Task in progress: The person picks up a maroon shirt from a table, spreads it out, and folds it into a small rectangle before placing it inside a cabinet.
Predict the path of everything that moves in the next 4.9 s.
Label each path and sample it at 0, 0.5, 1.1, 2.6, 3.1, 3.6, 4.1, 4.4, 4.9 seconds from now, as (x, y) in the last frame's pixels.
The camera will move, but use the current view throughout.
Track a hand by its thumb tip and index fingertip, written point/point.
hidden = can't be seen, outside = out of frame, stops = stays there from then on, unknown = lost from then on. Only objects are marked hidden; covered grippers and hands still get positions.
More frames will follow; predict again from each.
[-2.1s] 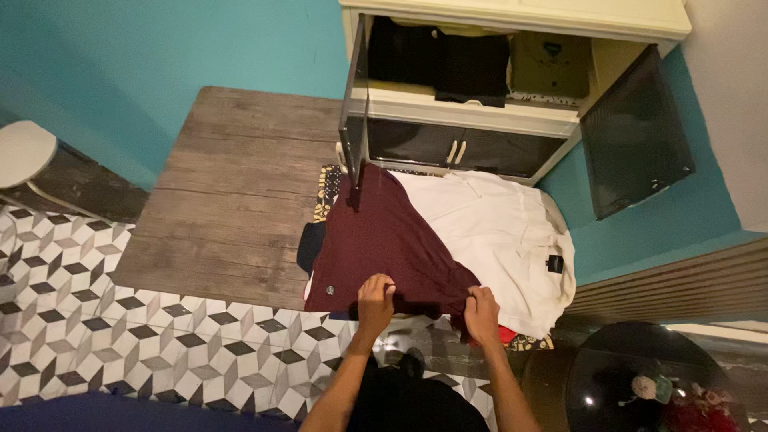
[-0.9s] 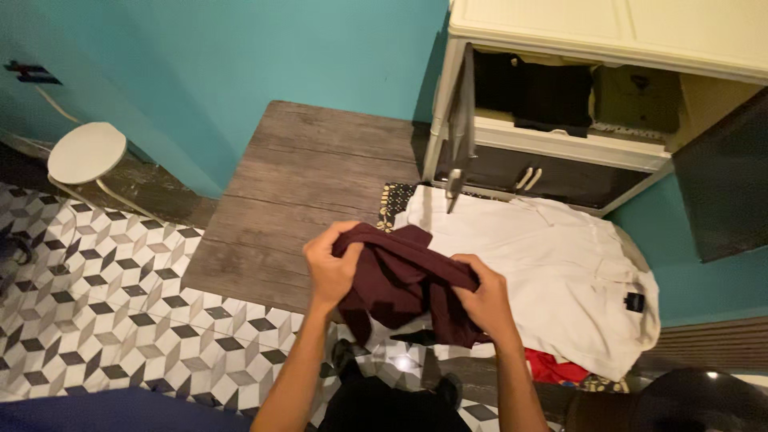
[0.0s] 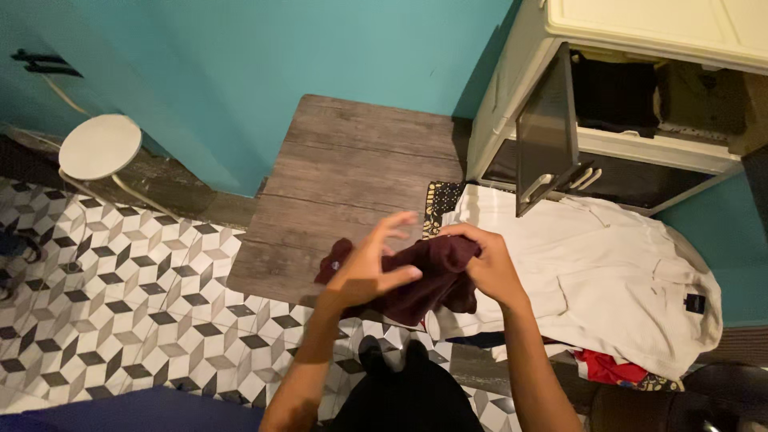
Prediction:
maroon shirt: (426, 276) (411, 256) (389, 242) (333, 199) (320, 116) (349, 190) (353, 192) (348, 195) (327, 219)
left hand: (413, 270)/(408, 219) (396, 229)/(403, 219) (320, 199)/(319, 196) (261, 174)/(249, 187) (254, 159)/(268, 176) (269, 214)/(279, 223) (292, 249)/(294, 255) (289, 234)/(284, 237) (249, 188)/(261, 186)
right hand: (453, 251)/(441, 239) (417, 273)/(428, 231) (474, 209)/(471, 198) (462, 155)/(456, 157) (337, 28)/outside (398, 237)/(404, 212) (398, 251)/(410, 232) (389, 241)/(393, 245) (413, 217)/(406, 222)

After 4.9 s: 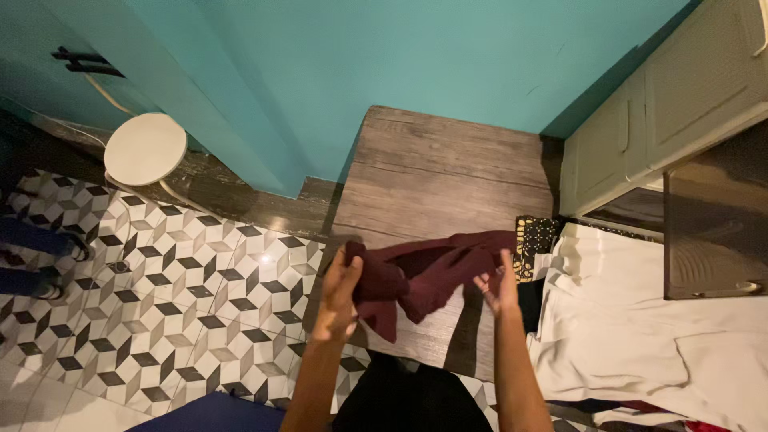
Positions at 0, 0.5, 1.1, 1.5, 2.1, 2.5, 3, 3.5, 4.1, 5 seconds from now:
maroon shirt: (422, 270) (414, 272) (433, 269) (443, 278) (459, 223) (490, 116) (461, 180) (438, 233) (439, 238) (439, 241)
left hand: (360, 258)/(367, 248) (289, 239)/(303, 235) (280, 226)/(284, 203) (286, 219)/(283, 201) (321, 91)/(321, 74) outside (328, 196)/(329, 187) (325, 279)/(324, 271) (321, 279)/(314, 269) (343, 295)/(334, 300)
right hand: (507, 259)/(489, 257) (559, 283)/(563, 265) (620, 308)/(627, 305) (622, 290)/(627, 284) (622, 202)/(623, 191) (698, 152)/(697, 135) (577, 269)/(573, 255) (547, 311)/(544, 294) (542, 337)/(545, 321) (541, 332)/(541, 319)

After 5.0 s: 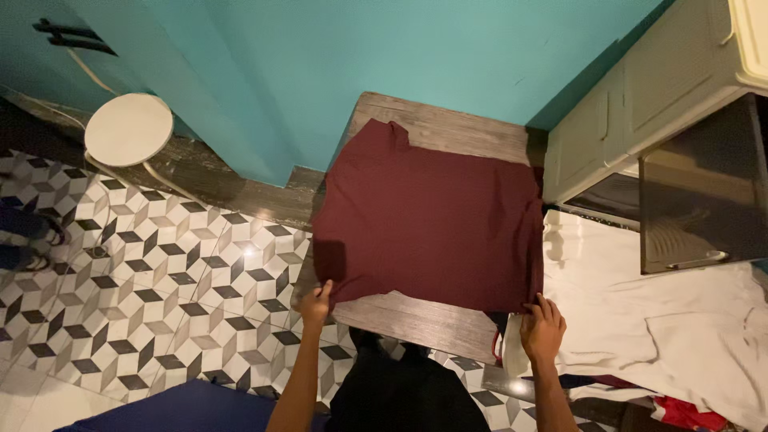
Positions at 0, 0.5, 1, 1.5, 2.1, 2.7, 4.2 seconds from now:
maroon shirt: (428, 226) (429, 224) (428, 228) (430, 225) (439, 200) stops
left hand: (332, 279)/(323, 284) (325, 266)/(328, 269) (337, 296)/(326, 288) (321, 289)/(321, 284) (325, 202)/(328, 198) (332, 181)/(332, 178) (316, 231)/(311, 235)
right hand: (526, 313)/(526, 301) (525, 313)/(526, 301) (529, 319)/(528, 301) (550, 293)/(549, 283) (560, 226)/(557, 225) (547, 212)/(546, 215) (523, 248)/(556, 248)

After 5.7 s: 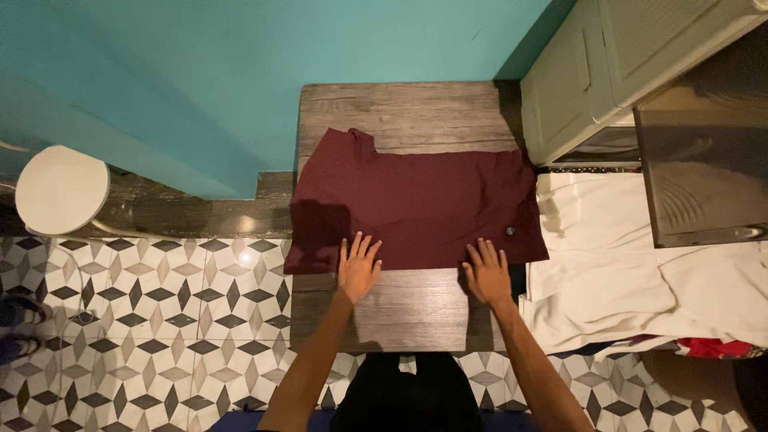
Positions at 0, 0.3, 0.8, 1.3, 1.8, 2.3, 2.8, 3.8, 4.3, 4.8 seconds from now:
left hand: (379, 262)/(378, 241) (366, 252)/(360, 230) (415, 227)/(414, 210) (416, 219)/(411, 215) (460, 222)/(454, 210) (472, 215)/(469, 210) (491, 217)/(485, 206) (520, 204)/(525, 199) (532, 196)/(528, 194) (474, 255)/(475, 228)
right hand: (465, 264)/(470, 244) (495, 260)/(505, 239) (502, 257)/(513, 237) (515, 261)/(528, 237) (521, 255)/(532, 233) (525, 255)/(535, 234) (525, 254)/(540, 234) stops

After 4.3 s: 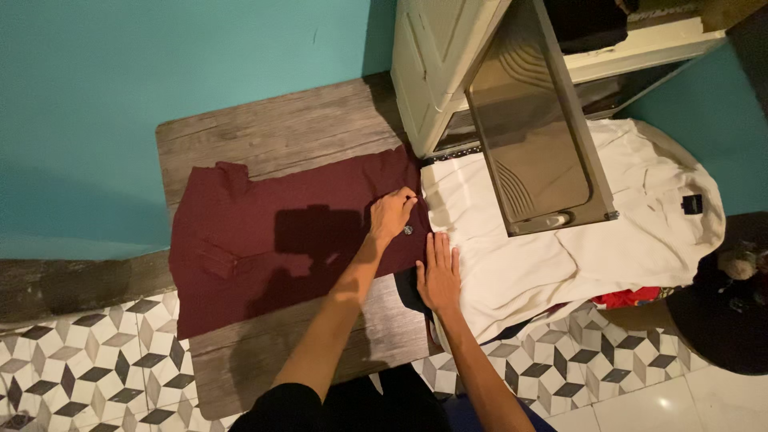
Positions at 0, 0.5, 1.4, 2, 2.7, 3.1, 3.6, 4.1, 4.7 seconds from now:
left hand: (414, 198)/(412, 196) (372, 272)/(366, 244) (193, 348)/(171, 330) (186, 277)/(177, 257) (217, 266)/(209, 244) (209, 244)/(205, 242) (185, 256)/(189, 250) (206, 313)/(207, 306) (218, 299)/(217, 288)
right hand: (419, 260)/(432, 234) (415, 262)/(429, 234) (390, 258)/(407, 231) (242, 277)/(231, 253) (267, 238)/(269, 236) (279, 243)/(281, 233) (265, 251)/(268, 246) (279, 296)/(276, 287) (285, 277)/(283, 271)

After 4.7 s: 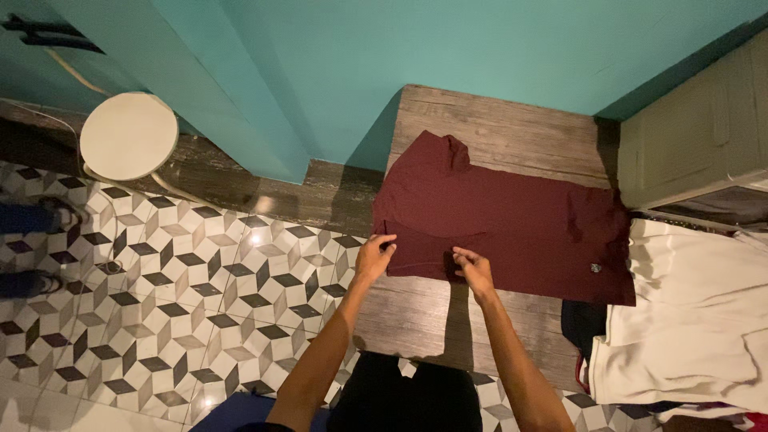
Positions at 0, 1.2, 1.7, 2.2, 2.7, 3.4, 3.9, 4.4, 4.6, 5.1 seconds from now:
maroon shirt: (498, 230) (501, 229) (501, 229) (501, 229) (488, 238) (499, 217) (506, 210) (504, 233) (503, 234) (501, 242)
left hand: (395, 246)/(395, 236) (418, 277)/(421, 250) (422, 249)/(407, 216) (438, 162)/(417, 136) (424, 158)/(419, 155) (432, 132)/(438, 122) (433, 129)/(445, 109) (437, 190)/(456, 182) (423, 218)/(445, 211) (408, 244)/(426, 240)
right hand: (459, 255)/(454, 249) (484, 280)/(496, 259) (580, 279)/(584, 272) (585, 207)/(593, 192) (578, 206)/(580, 190) (601, 193)/(603, 186) (627, 206)/(628, 200) (616, 250)/(619, 240) (617, 254)/(619, 243) (622, 261)/(622, 251)

